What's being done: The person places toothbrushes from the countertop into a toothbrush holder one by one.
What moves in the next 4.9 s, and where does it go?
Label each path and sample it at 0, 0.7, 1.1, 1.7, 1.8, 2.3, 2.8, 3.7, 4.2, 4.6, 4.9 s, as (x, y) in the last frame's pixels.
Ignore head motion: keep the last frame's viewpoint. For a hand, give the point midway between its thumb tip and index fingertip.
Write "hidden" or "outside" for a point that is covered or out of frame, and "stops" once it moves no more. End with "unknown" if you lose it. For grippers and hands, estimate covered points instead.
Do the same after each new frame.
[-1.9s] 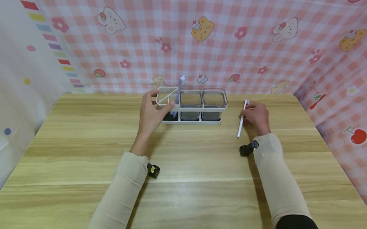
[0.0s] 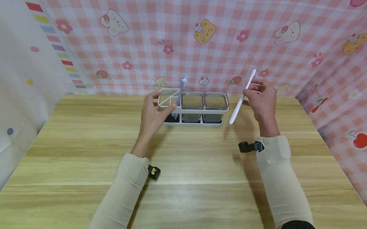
white toothbrush: (243, 97) (238, 91) (234, 88) (228, 83) (227, 82) (221, 80) (218, 80) (208, 79) (200, 81) (195, 82) (192, 84)
right hand: (243, 87) (240, 81) (236, 80) (231, 77) (231, 76) (226, 75) (222, 74) (212, 74) (203, 76) (197, 78) (193, 81)

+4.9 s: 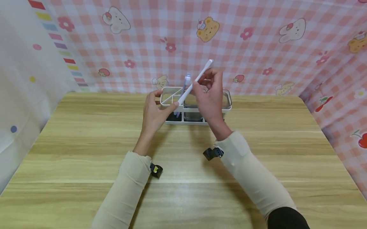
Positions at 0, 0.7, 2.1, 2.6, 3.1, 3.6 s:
white toothbrush: (195, 83) (187, 90) (182, 97) stops
right hand: (196, 79) (189, 86) (184, 93) (183, 94) stops

